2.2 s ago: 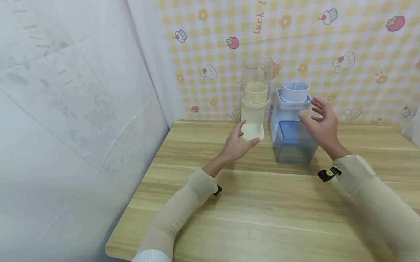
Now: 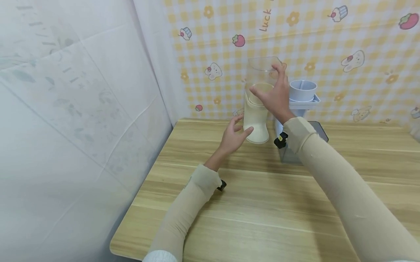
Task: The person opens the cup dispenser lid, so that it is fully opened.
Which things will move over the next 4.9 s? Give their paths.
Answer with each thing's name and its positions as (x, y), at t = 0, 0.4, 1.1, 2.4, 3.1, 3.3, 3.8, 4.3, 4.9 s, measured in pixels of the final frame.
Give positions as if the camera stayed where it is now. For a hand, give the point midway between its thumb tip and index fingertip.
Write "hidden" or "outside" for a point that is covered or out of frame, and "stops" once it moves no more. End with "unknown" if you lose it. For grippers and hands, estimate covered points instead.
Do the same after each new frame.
cream cup dispenser body: (257, 114) (256, 114) (254, 116) (255, 125) (256, 140) (260, 144) (266, 158) (268, 168) (267, 169)
clear plastic dispenser lid: (262, 79) (264, 79) (264, 80) (264, 88) (267, 101) (271, 105) (276, 120) (276, 133) (277, 133)
left hand: (246, 121) (245, 122) (240, 120) (236, 121) (240, 125) (241, 127) (243, 136) (249, 151) (253, 151)
right hand: (260, 74) (262, 76) (265, 78) (270, 86) (278, 100) (281, 103) (290, 119) (292, 130) (289, 130)

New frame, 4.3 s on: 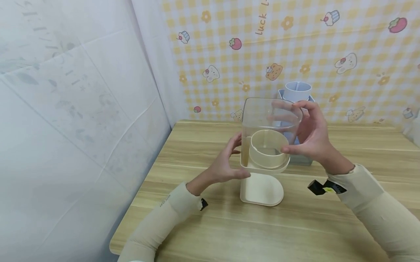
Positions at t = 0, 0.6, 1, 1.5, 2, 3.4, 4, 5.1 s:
left hand: (245, 149) (249, 150) (252, 152) (253, 153) stops
right hand: (285, 128) (283, 128) (278, 127) (278, 128) (278, 131) (279, 123) (278, 120) (282, 121)

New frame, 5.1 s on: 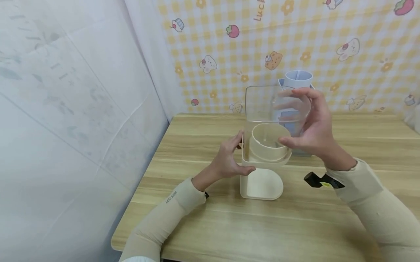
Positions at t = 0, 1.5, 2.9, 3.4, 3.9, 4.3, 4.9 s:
cream cup dispenser body: (264, 160) (264, 158) (260, 154) (255, 151) (250, 147) (249, 144) (249, 142)
clear plastic dispenser lid: (276, 119) (357, 120) (349, 152) (337, 159) (329, 163) (323, 164) (314, 166)
left hand: (251, 150) (247, 145) (241, 145) (233, 136) (229, 127) (234, 127) (239, 125)
right hand: (285, 113) (410, 113) (383, 145) (366, 154) (355, 158) (345, 158) (331, 159)

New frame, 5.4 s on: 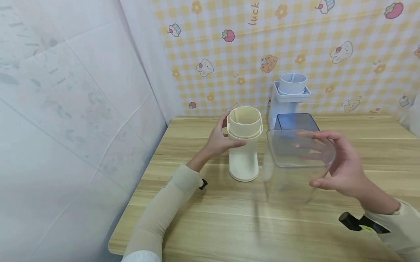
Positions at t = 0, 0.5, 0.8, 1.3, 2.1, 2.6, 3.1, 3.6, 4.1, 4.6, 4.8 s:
cream cup dispenser body: (244, 143) (244, 137) (245, 128) (248, 117) (246, 114) (244, 111) (244, 109) stops
clear plastic dispenser lid: (297, 167) (294, 169) (293, 166) (293, 165) (291, 163) (291, 162) (288, 158) (276, 152) (266, 146) (260, 142) (258, 141)
left hand: (237, 126) (235, 120) (236, 113) (240, 102) (238, 99) (235, 96) (238, 94) (237, 92) (239, 93) (240, 94) (232, 95)
right hand: (311, 159) (305, 158) (304, 157) (304, 157) (301, 156) (300, 154) (298, 150) (285, 144) (275, 140) (269, 134) (267, 132)

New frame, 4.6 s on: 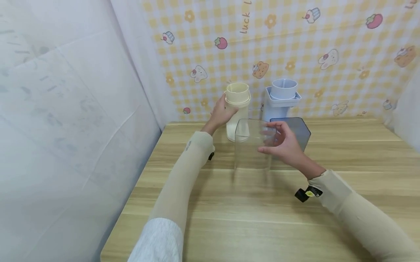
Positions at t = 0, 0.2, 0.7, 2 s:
clear plastic dispenser lid: (254, 145) (252, 144) (246, 146) (243, 142)
left hand: (234, 99) (226, 100) (217, 114) (216, 123)
right hand: (262, 138) (260, 136) (253, 136) (251, 132)

